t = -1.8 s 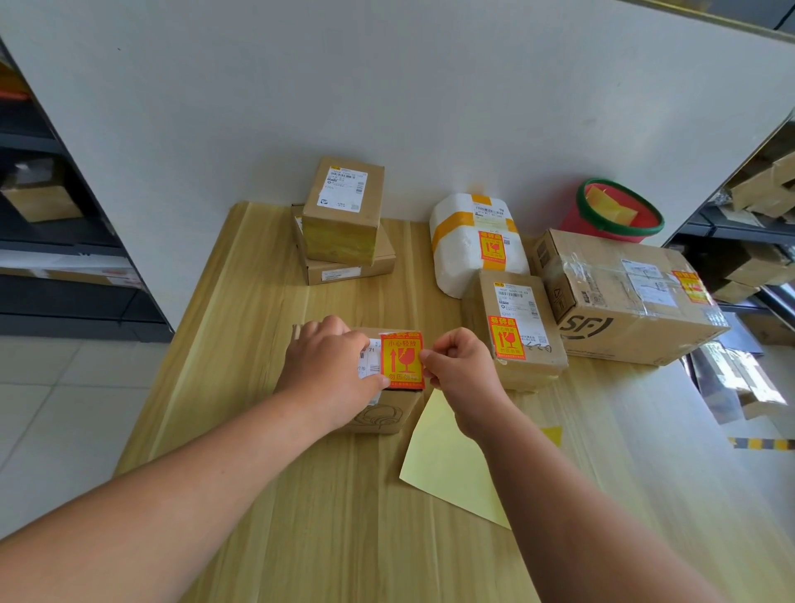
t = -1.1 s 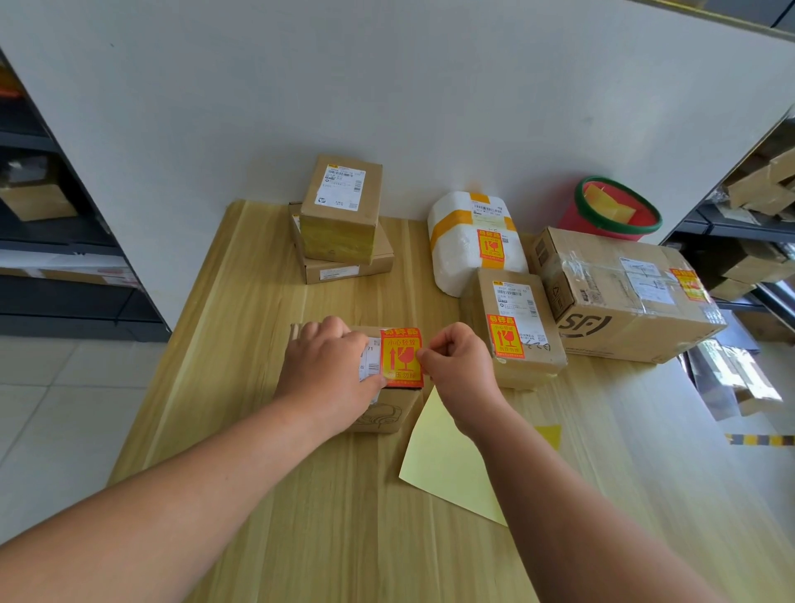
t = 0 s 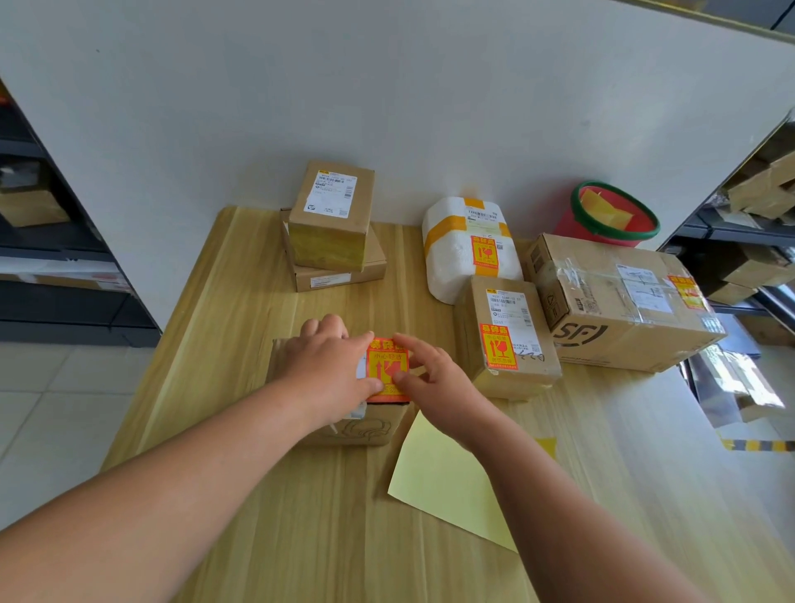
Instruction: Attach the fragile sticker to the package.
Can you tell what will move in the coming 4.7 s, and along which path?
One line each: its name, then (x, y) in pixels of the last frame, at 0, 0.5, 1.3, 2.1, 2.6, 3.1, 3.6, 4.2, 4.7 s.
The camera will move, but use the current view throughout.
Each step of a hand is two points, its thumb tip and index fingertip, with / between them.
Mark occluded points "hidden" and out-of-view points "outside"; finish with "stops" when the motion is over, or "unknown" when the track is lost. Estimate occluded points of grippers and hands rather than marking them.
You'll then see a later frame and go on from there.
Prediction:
upright cardboard box with a handwritten label: (354, 398) (350, 397) (340, 384) (375, 357) (409, 306) (397, 318) stops
cardboard box with yellow-taped sides: (330, 215) (330, 215) (330, 215) (330, 215) (330, 215) (334, 206) (340, 217) (299, 221) (267, 223)
red and yellow fragile sticker: (388, 369) (386, 371) (388, 367) (412, 344) (450, 284) (460, 266) stops
left hand: (388, 370)/(376, 315) (388, 379)/(385, 323) (370, 406)/(381, 355) (346, 375)/(295, 300) (398, 301)/(350, 241) (331, 211)/(295, 189) (301, 198)/(275, 196) (260, 214)/(259, 220) (242, 212)/(213, 201)
right hand: (393, 367)/(391, 330) (392, 369)/(392, 331) (385, 415)/(391, 361) (392, 379)/(415, 333) (440, 306)/(447, 277) (375, 197)/(406, 183) (345, 204)/(367, 210) (303, 215)/(322, 211) (282, 214)/(311, 194)

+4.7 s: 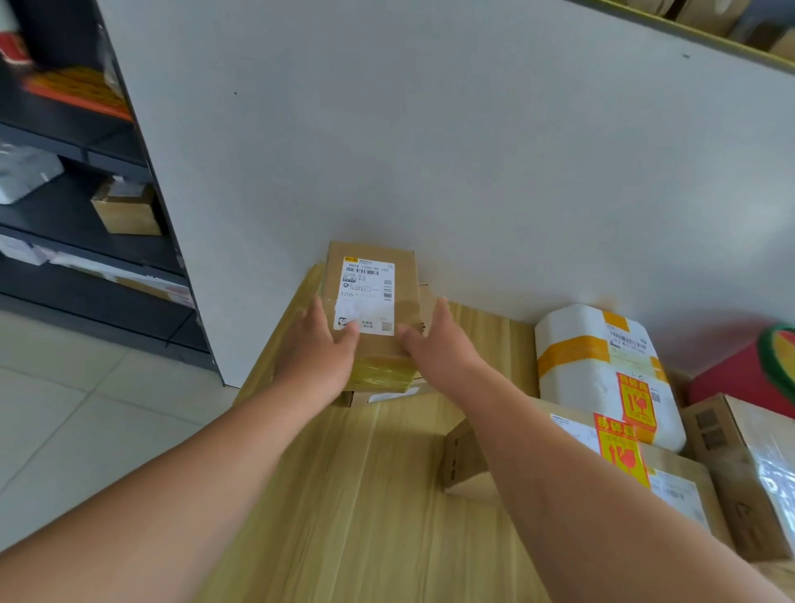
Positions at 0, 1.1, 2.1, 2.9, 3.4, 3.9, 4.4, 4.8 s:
upright cardboard box with a handwritten label: (497, 454) (526, 369) (512, 280) (520, 301) stops
cardboard box with yellow-taped sides: (369, 313) (395, 348) (395, 348) (395, 348) (372, 326) (427, 501) (420, 581) outside
red and yellow fragile sticker: (621, 450) (602, 330) (576, 262) (575, 278) stops
left hand: (353, 315)/(319, 289) (581, 407)/(526, 342) (509, 277)/(513, 218) (495, 268)/(480, 224) (377, 351)/(358, 349) (391, 579)/(361, 522) outside/(350, 576) outside
right hand: (399, 323)/(433, 294) (585, 414)/(639, 344) (563, 359)/(601, 317) (516, 340)/(534, 304) (432, 349)/(430, 348) (477, 587)/outside outside outside

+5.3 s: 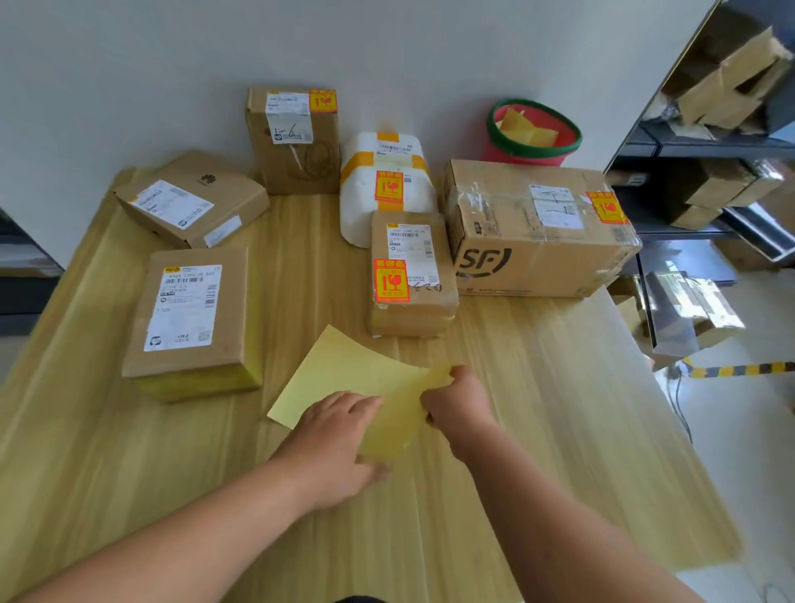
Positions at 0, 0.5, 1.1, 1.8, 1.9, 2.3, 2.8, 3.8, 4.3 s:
yellow backing sheet of fragile stickers: (363, 392) (365, 365) (384, 326) (349, 368) (351, 369) (354, 383) (335, 376) (369, 424) (369, 424)
red and yellow fragile sticker: hidden hidden hidden hidden hidden hidden (361, 317) (359, 279) (215, 296)
left hand: (396, 460)/(383, 385) (342, 341)/(358, 332) (326, 356)/(333, 335) (331, 309)/(340, 305) (335, 310)/(335, 304) (338, 319)/(353, 313) (337, 321)/(356, 308) (301, 307)/(308, 332) (198, 311)/(189, 314)
right hand: (433, 402)/(440, 380) (418, 283)/(434, 243) (426, 249)/(418, 241) (336, 303)/(333, 291) (340, 302)/(334, 297) (348, 297)/(350, 313) (364, 299)/(363, 314) (384, 293)/(381, 306) (238, 323)/(238, 321)

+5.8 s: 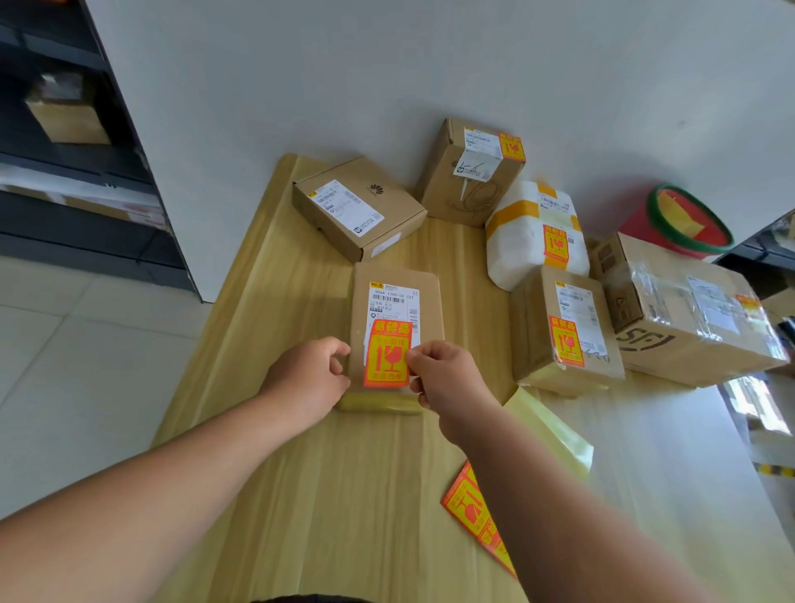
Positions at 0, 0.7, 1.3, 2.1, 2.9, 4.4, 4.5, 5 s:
cardboard box with yellow-taped sides: (394, 336) (395, 335) (397, 334) (394, 332) (395, 327) (468, 237) (471, 233) (467, 241)
red and yellow fragile sticker: (388, 353) (371, 358) (370, 359) (370, 362) (372, 358) (455, 248) stops
left hand: (344, 376)/(348, 348) (345, 383)/(349, 349) (340, 375)/(350, 349) (351, 358)/(352, 342) (373, 374)/(371, 323) (460, 249)/(440, 210) (442, 234)/(422, 198) (326, 188)/(305, 158)
right hand: (411, 354)/(405, 362) (394, 355)/(388, 363) (391, 354)/(387, 362) (394, 352)/(401, 344) (373, 376)/(382, 330) (466, 257)/(488, 227) (445, 239)/(470, 211) (358, 231)/(396, 207)

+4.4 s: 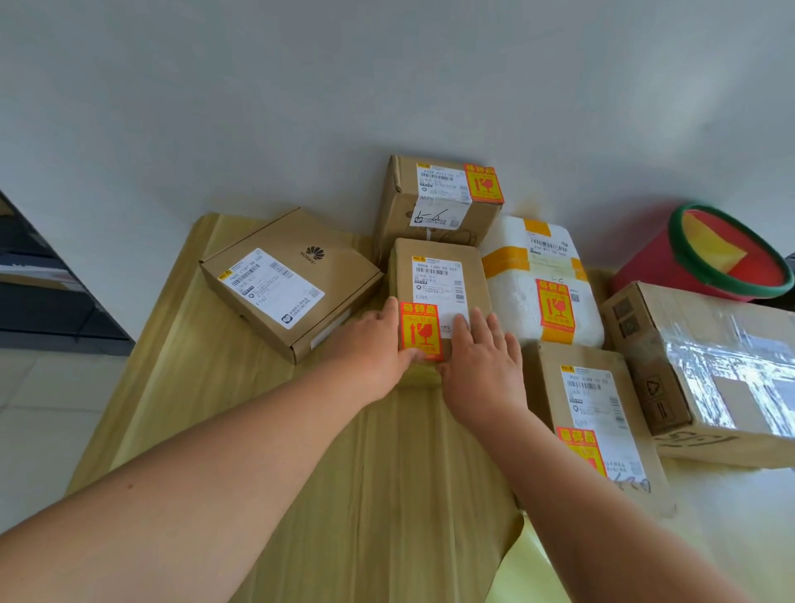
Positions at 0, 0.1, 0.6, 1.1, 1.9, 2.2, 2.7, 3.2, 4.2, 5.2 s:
flat Huawei cardboard box: (292, 281) (292, 281) (297, 278) (271, 324) (314, 597) (318, 600) outside outside stops
yellow backing sheet of fragile stickers: (524, 572) (524, 572) (524, 572) (524, 572) (524, 572) (524, 572) (524, 572) (503, 599) outside outside
left hand: (423, 341)/(392, 285) (395, 325)/(365, 273) (238, 268)/(209, 230) (188, 320)/(167, 300) outside/(160, 546) outside/(219, 584) outside/(297, 602) outside outside outside
right hand: (433, 350)/(460, 302) (398, 334)/(431, 286) (282, 327)/(335, 283) (273, 399)/(308, 365) outside outside outside/(448, 602) outside outside outside

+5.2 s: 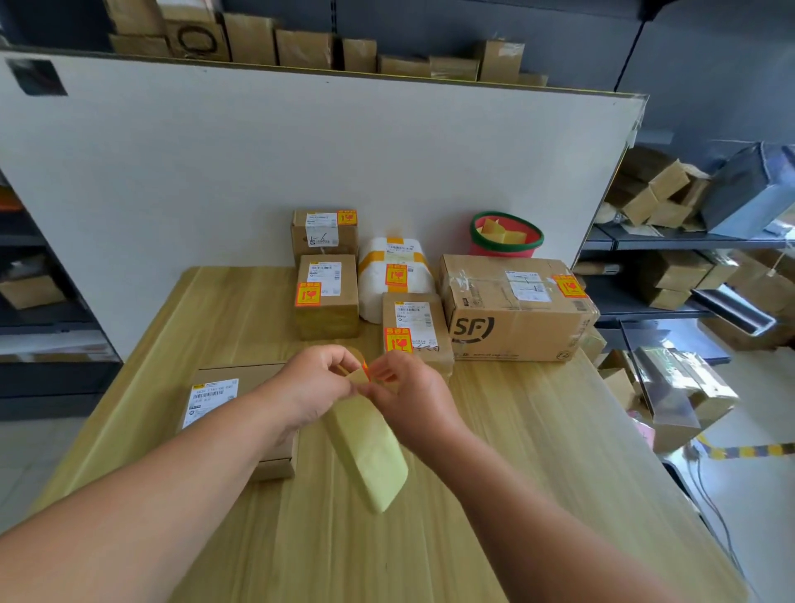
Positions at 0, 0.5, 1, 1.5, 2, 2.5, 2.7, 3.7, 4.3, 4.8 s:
yellow backing sheet of fragile stickers: (368, 441) (384, 455) (388, 451) (367, 484) (355, 488) stops
red and yellow fragile sticker: hidden hidden (433, 394) (419, 388) (293, 369) (206, 382) (194, 388) (250, 415) stops
left hand: (363, 388)/(366, 380) (373, 391)/(382, 386) (357, 409)/(368, 403) (377, 394)/(375, 386) (296, 372)/(288, 381) (210, 392)/(209, 385) (186, 391)/(193, 392) (185, 422)/(198, 403) (214, 432)/(224, 413) (214, 437)/(222, 418)
right hand: (357, 382)/(367, 372) (386, 376)/(381, 386) (459, 382)/(446, 389) (437, 369)/(426, 379) (297, 368)/(286, 376) (208, 376)/(196, 386) (205, 380)/(195, 386) (268, 409)/(259, 414) (270, 404)/(263, 408) (272, 406)/(266, 409)

